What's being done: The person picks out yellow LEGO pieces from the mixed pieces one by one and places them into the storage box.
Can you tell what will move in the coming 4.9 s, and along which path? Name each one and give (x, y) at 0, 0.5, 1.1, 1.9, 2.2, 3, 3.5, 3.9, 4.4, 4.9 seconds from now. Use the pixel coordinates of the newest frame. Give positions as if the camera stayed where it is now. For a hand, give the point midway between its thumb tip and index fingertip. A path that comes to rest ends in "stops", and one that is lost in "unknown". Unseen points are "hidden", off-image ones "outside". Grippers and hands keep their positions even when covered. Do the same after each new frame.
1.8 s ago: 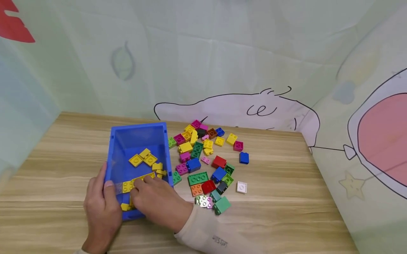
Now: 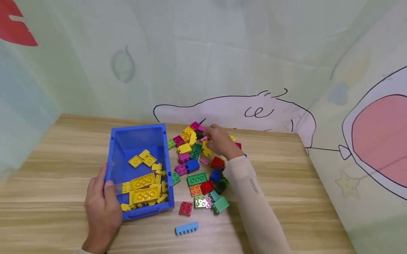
small yellow LEGO brick: (205, 145) (205, 145) (203, 139) (162, 163) (152, 171) hidden hidden (158, 175) stops
right hand: (197, 141) (195, 147) (193, 142) (152, 165) (143, 174) (140, 183) (140, 186) (152, 168) (198, 145) (195, 153)

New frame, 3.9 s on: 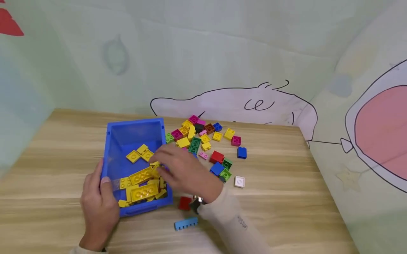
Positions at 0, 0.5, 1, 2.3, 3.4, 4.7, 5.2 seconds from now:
small yellow LEGO brick: (206, 146) (206, 146) (203, 144) (137, 185) hidden (120, 194) (120, 194)
right hand: (150, 165) (197, 140) (193, 148) (126, 189) (108, 193) (212, 129) (207, 141)

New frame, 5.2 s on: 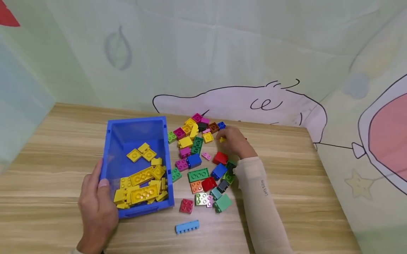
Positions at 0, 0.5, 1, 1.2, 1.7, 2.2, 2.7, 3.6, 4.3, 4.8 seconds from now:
small yellow LEGO brick: (222, 139) (224, 135) (178, 157) (156, 165) hidden hidden hidden (134, 181) stops
right hand: (211, 141) (210, 138) (165, 158) (145, 170) (123, 184) (122, 185) (122, 187) (222, 120) (222, 137) (223, 130)

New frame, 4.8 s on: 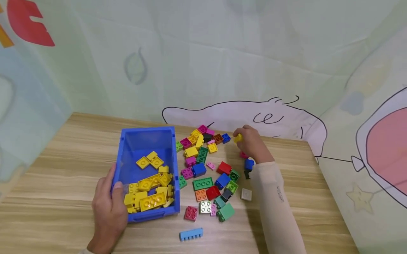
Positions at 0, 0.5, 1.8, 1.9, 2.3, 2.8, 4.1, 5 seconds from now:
small yellow LEGO brick: (238, 138) (219, 141) hidden hidden (141, 184) (150, 190) stops
right hand: (227, 140) (207, 143) (138, 183) (138, 183) (137, 186) (185, 141) (176, 153) (172, 154)

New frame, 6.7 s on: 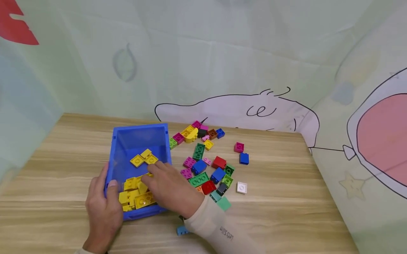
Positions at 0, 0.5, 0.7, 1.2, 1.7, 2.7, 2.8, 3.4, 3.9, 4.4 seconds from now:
small yellow LEGO brick: (208, 145) (208, 145) (208, 145) (207, 144) (207, 145) (194, 147) (186, 152) (131, 187) hidden hidden
right hand: (140, 187) (161, 163) (185, 146) (200, 143) (196, 147) (180, 151) (172, 156) (126, 190) (122, 189) (121, 187)

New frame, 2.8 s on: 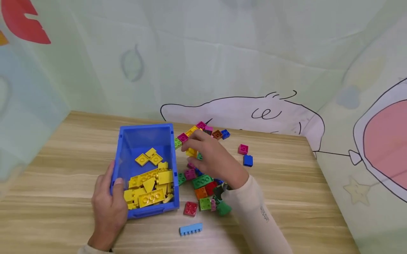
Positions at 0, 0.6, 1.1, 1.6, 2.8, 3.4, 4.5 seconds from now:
small yellow LEGO brick: (191, 152) (137, 186) hidden hidden (148, 187) stops
narrow yellow LEGO brick: (196, 136) (196, 136) (196, 136) (196, 136) (192, 136) (195, 143) (155, 173)
right hand: (177, 157) (131, 189) (127, 187) (126, 186) (184, 140) (186, 144) (149, 172)

